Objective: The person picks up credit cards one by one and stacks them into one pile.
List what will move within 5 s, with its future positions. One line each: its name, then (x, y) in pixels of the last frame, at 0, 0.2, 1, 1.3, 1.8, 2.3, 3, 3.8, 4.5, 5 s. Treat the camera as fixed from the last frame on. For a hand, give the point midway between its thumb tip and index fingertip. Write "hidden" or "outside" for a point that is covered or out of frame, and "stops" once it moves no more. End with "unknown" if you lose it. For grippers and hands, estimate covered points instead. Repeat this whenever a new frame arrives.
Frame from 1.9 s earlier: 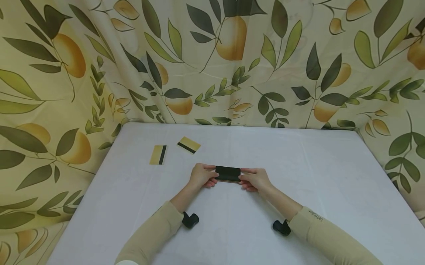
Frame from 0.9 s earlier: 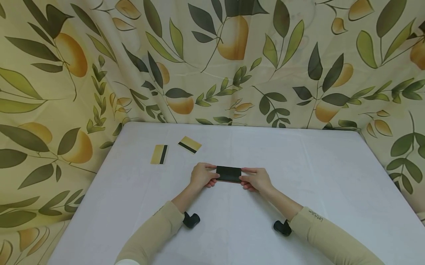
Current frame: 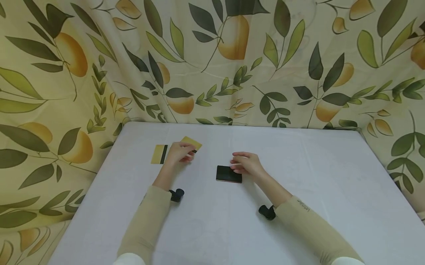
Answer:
gold card with black stripe: (191, 144) (191, 144) (191, 144) (191, 144) (190, 144) (191, 144) (190, 146) (192, 149) (198, 146) (206, 146)
left hand: (202, 147) (195, 141) (181, 131) (181, 131) (182, 132) (183, 134) (184, 134) (187, 141) (195, 146) (202, 147)
right hand: (241, 156) (234, 153) (220, 147) (217, 147) (214, 147) (213, 147) (213, 145) (212, 146) (217, 145) (225, 147)

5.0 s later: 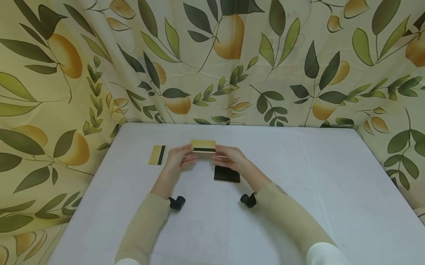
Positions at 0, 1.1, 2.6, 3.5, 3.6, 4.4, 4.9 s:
gold card with black stripe: (203, 146) (223, 161) (227, 173) stops
left hand: (200, 147) (220, 161) (224, 173) (224, 174) (224, 174) (204, 159) (175, 150)
right hand: (223, 147) (242, 165) (246, 176) (247, 176) (246, 176) (241, 163) (218, 155)

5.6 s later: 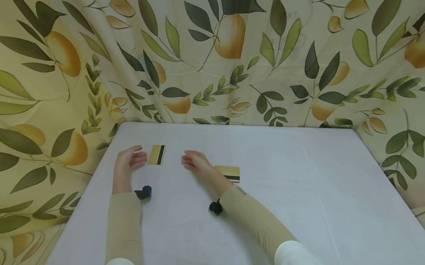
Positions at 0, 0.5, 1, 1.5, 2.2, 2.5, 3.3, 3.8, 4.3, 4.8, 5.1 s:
gold card with black stripe: (157, 155) (157, 155) (157, 155) (160, 155) (162, 156) (163, 156) (167, 155) (177, 153) (186, 154) (198, 162) (203, 169)
left hand: (149, 147) (148, 148) (151, 150) (154, 151) (158, 152) (159, 153) (167, 157) (177, 156) (185, 156) (196, 162) (201, 168)
right hand: (193, 152) (185, 149) (183, 151) (186, 151) (186, 149) (187, 148) (188, 150) (192, 152) (201, 154) (215, 155) (219, 163)

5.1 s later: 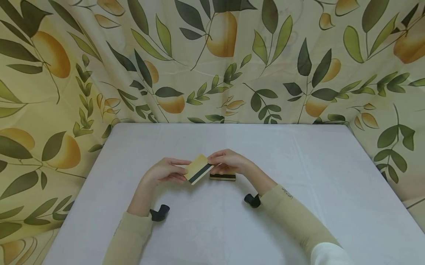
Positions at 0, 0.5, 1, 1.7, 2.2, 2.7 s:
gold card with black stripe: (198, 169) (202, 176) (210, 166) (222, 167) (224, 171) (223, 172)
left hand: (197, 167) (201, 173) (206, 166) (218, 168) stops
right hand: (215, 162) (218, 171) (228, 165) (241, 169) stops

